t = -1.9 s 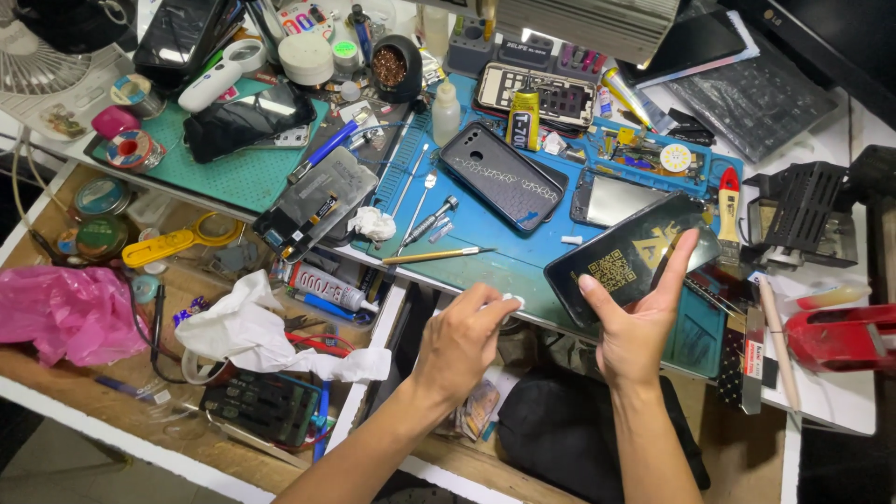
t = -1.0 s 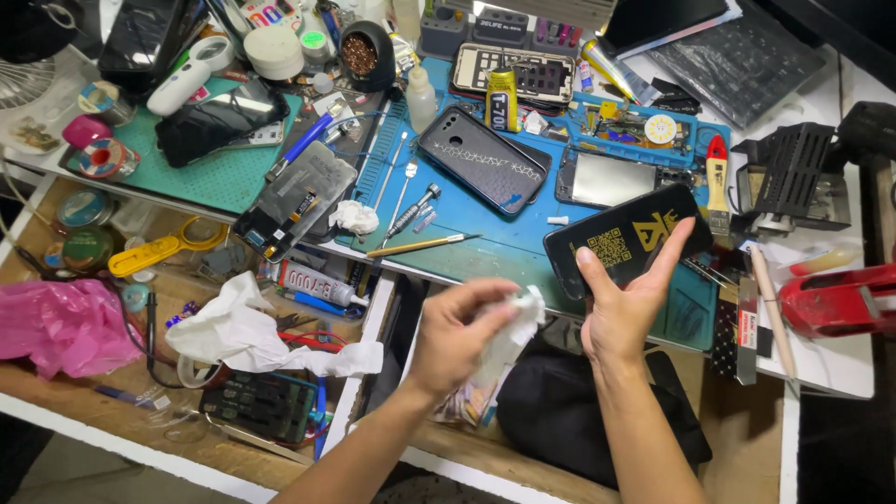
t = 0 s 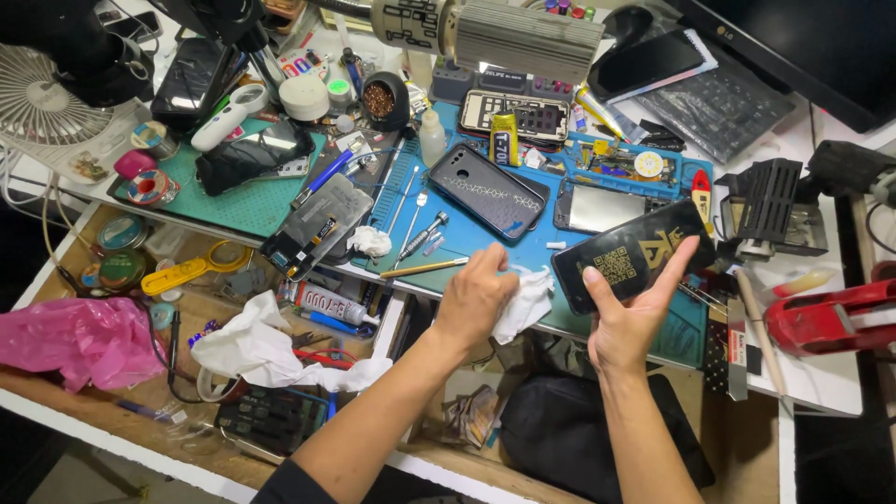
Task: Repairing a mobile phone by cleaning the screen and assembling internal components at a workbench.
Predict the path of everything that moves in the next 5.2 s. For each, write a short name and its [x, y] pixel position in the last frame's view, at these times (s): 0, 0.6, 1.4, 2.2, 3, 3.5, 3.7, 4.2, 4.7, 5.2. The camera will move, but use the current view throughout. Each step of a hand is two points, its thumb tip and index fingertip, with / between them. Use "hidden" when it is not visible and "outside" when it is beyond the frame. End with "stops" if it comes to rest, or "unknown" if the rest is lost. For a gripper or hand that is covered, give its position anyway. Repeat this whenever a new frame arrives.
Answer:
black phone with gold logo: [633, 256] [660, 261] [670, 264] [657, 263] [656, 262] [657, 259] [644, 261] [625, 261] stops
yellow T-7000 glue tube: [504, 139] [504, 139] [504, 139] [504, 139] [519, 136] [553, 216] [566, 251] [566, 266] stops
small white glue cap: [556, 245] [556, 245] hidden hidden hidden hidden hidden hidden hidden [542, 207]
left hand: [510, 278]/[503, 290] [478, 248]/[511, 236] [540, 166]/[536, 163] [485, 123]/[486, 136] [533, 129]/[509, 139] [558, 234]/[544, 204] [572, 270]/[560, 239] [561, 282]/[561, 256] [537, 254]/[560, 236] [558, 215]/[545, 205]
right hand: [601, 265]/[707, 249] [614, 266]/[726, 252] [623, 266]/[732, 264] [610, 264]/[716, 258] [611, 265]/[715, 257] [615, 266]/[713, 249] [614, 265]/[697, 240] [603, 271]/[669, 242] stops

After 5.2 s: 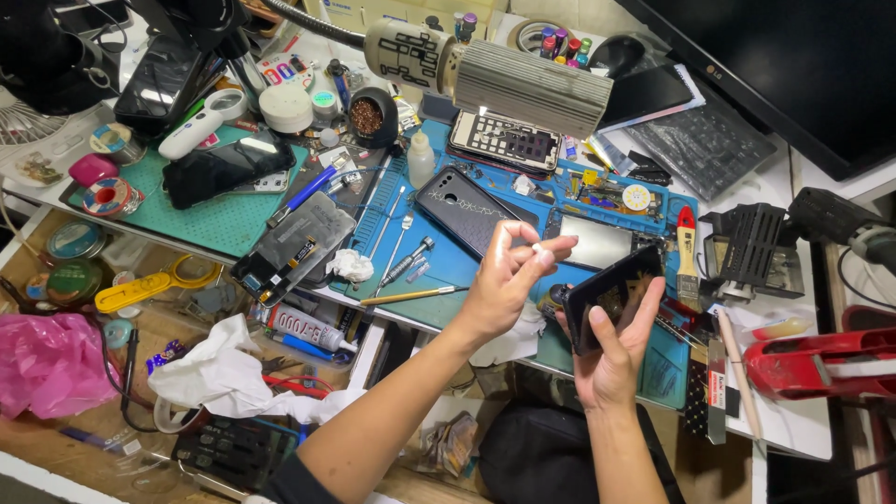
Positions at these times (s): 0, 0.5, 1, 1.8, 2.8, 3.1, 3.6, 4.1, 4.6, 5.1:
black phone with gold logo: [615, 298] [614, 298] [614, 299] [613, 299] [630, 324] [629, 324] [627, 325] [634, 321] [641, 321] [596, 323]
yellow T-7000 glue tube: [556, 297] [556, 297] [554, 301] hidden [570, 311] [566, 314] [565, 318] [559, 319] [572, 317] hidden
small white glue cap: [538, 249] [549, 260] [552, 266] hidden hidden hidden hidden hidden hidden hidden
left hand: [552, 254]/[539, 242] [565, 265]/[551, 254] [567, 270]/[552, 261] [582, 278]/[573, 267] [562, 300]/[584, 292] [567, 295]/[584, 285] [569, 299]/[585, 285] [567, 300]/[579, 271] [563, 284]/[570, 271] [585, 302]/[574, 262]
right hand: [595, 308]/[660, 279] [593, 309]/[660, 280] [593, 308]/[661, 279] [594, 309]/[661, 280] [627, 376]/[661, 277] [627, 376]/[660, 278] [628, 377]/[657, 279] [633, 371]/[664, 275] [644, 373]/[670, 275] [576, 362]/[640, 273]

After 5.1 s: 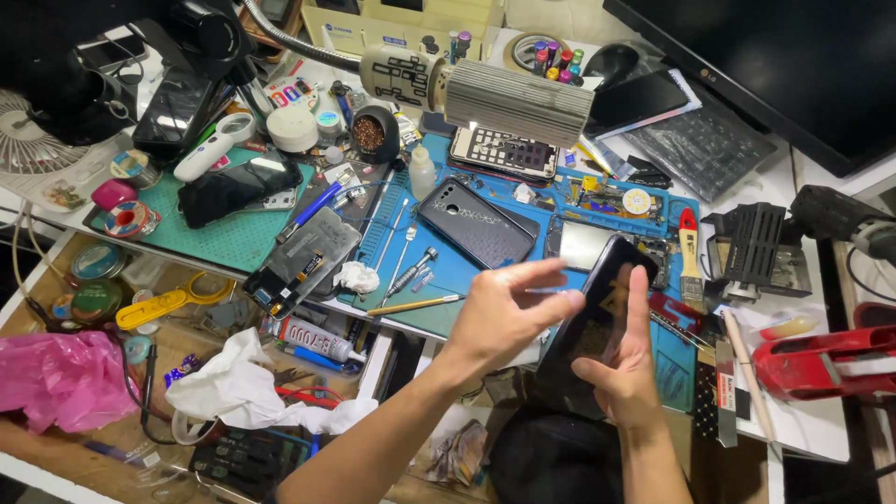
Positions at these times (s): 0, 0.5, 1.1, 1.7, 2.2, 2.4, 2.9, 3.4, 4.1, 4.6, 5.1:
black phone with gold logo: [595, 322] [585, 319] [556, 325] [531, 332] [559, 318] [558, 318] [540, 314] [538, 320] [536, 311] [555, 272] [582, 307]
left hand: [581, 300]/[571, 263] [566, 305]/[575, 300] [564, 278]/[564, 266] [566, 285]/[611, 223] [558, 321]/[540, 235] [550, 326]/[540, 236] [534, 322]/[520, 231] [532, 328]/[519, 234] [528, 319]/[502, 239] [554, 281]/[542, 253] [555, 310]/[540, 293]
right hand: [576, 361]/[638, 272] [553, 364]/[623, 277] [532, 370]/[585, 287] [515, 372]/[540, 296] [531, 365]/[589, 277] [534, 361]/[595, 274] [579, 324]/[597, 273] [570, 318]/[579, 287] [637, 306]/[614, 321] [569, 331]/[567, 292] [627, 311]/[621, 297]

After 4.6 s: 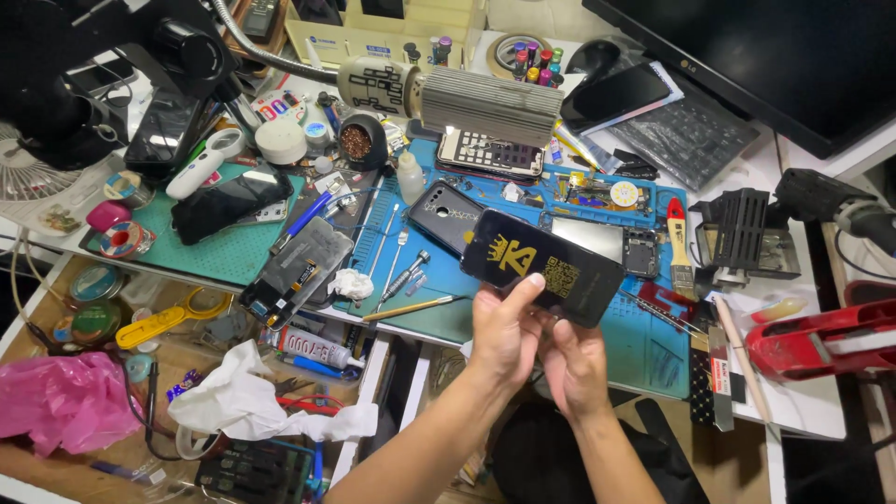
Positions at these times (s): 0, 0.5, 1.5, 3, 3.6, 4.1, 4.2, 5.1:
black phone with gold logo: [542, 267] [570, 300] [597, 321] [579, 304] [626, 295] [605, 300] [601, 301] [554, 323]
crumpled white tissue: [488, 337] [488, 337] [488, 337] [488, 337] [488, 337] [500, 320] [479, 322] [456, 313]
left hand: [541, 276]/[529, 250] [544, 305]/[529, 289] [574, 340]/[561, 332] [558, 322]/[546, 315] [477, 305]/[481, 289] [497, 317]/[496, 312] [481, 309]/[483, 301] [453, 323]/[459, 322]
right hand: [558, 325]/[555, 287] [615, 302]/[608, 289] [597, 313]/[598, 303] [563, 323]/[625, 265] [610, 304]/[675, 264] [591, 310]/[647, 262] [588, 314]/[644, 264] [540, 344]/[575, 274]

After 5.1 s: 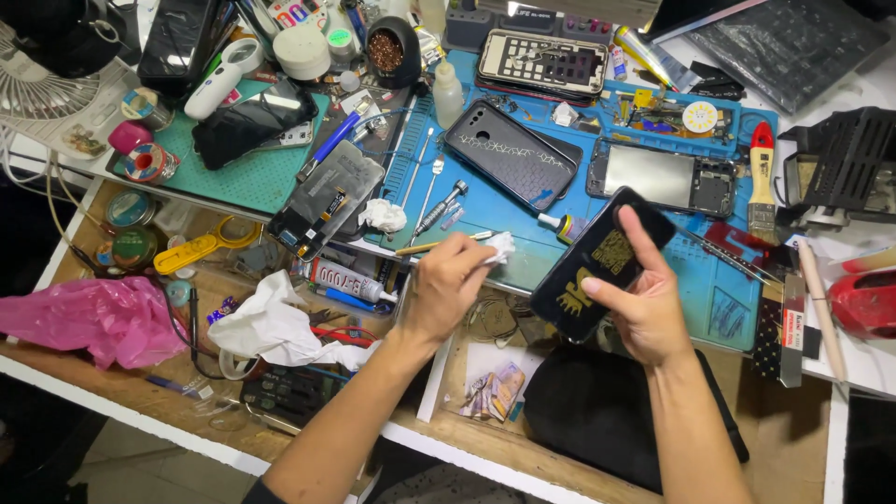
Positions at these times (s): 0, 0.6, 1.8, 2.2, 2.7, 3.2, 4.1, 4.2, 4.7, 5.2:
black phone with gold logo: [602, 263] [562, 310] [549, 301] [549, 302] [550, 298] [552, 296] [578, 282] [584, 280] [635, 254] [628, 258]
crumpled white tissue: [497, 249] [542, 222] [525, 223] [524, 231] [516, 251] [508, 273] [509, 304] [512, 305] [529, 324] [529, 299]
left hand: [488, 261]/[495, 260] [521, 224]/[544, 224] [518, 241]/[532, 231] [513, 256]/[527, 244] [507, 273]/[523, 263] [505, 292]/[518, 284] [505, 323]/[516, 319] [506, 324]/[519, 319] [506, 344]/[529, 322] [517, 284]/[530, 280]
right hand: [584, 286]/[631, 209] [552, 339]/[547, 260] [535, 321]/[543, 245] [534, 321]/[541, 244] [526, 323]/[537, 247] [527, 318]/[542, 241] [557, 303]/[583, 225] [561, 300]/[590, 221] [624, 265]/[675, 199] [628, 261]/[669, 207]

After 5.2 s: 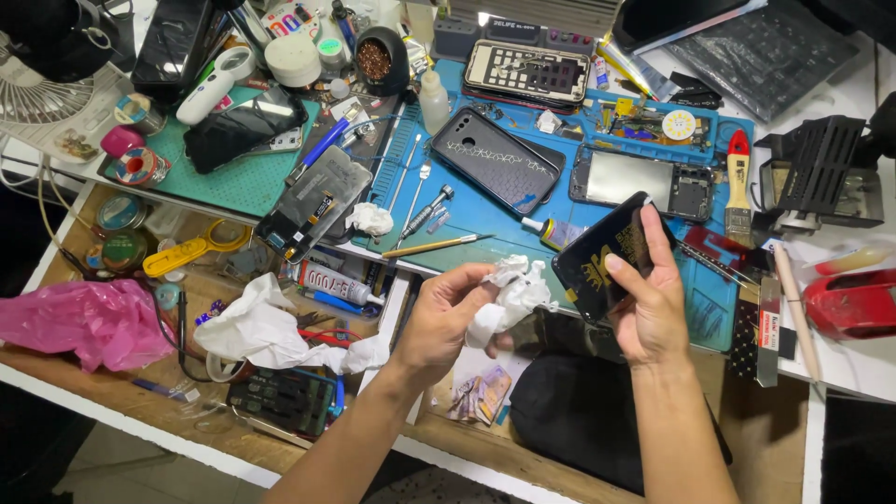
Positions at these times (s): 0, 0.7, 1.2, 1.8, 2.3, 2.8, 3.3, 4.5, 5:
black phone with gold logo: [612, 260] [611, 258] [620, 255] [610, 253] [590, 262] [592, 261] [571, 274] [508, 316] [524, 295]
crumpled white tissue: [510, 297] [502, 290] [531, 311] [535, 293] [489, 251] [469, 252] [504, 277] [642, 258] [712, 293]
left hand: [499, 283]/[513, 280] [471, 298]/[513, 282] [548, 312]/[545, 294] [554, 288]/[534, 272] [499, 247]/[488, 245] [462, 266]/[453, 255] [490, 287]/[491, 281] [632, 234]/[640, 229] [563, 203]/[575, 178]
right hand: [611, 263]/[652, 211] [608, 264]/[648, 210] [615, 258]/[668, 211] [601, 262]/[662, 207] [581, 268]/[630, 207] [587, 270]/[628, 213] [562, 286]/[605, 218] [490, 336]/[496, 266] [509, 310]/[531, 238]

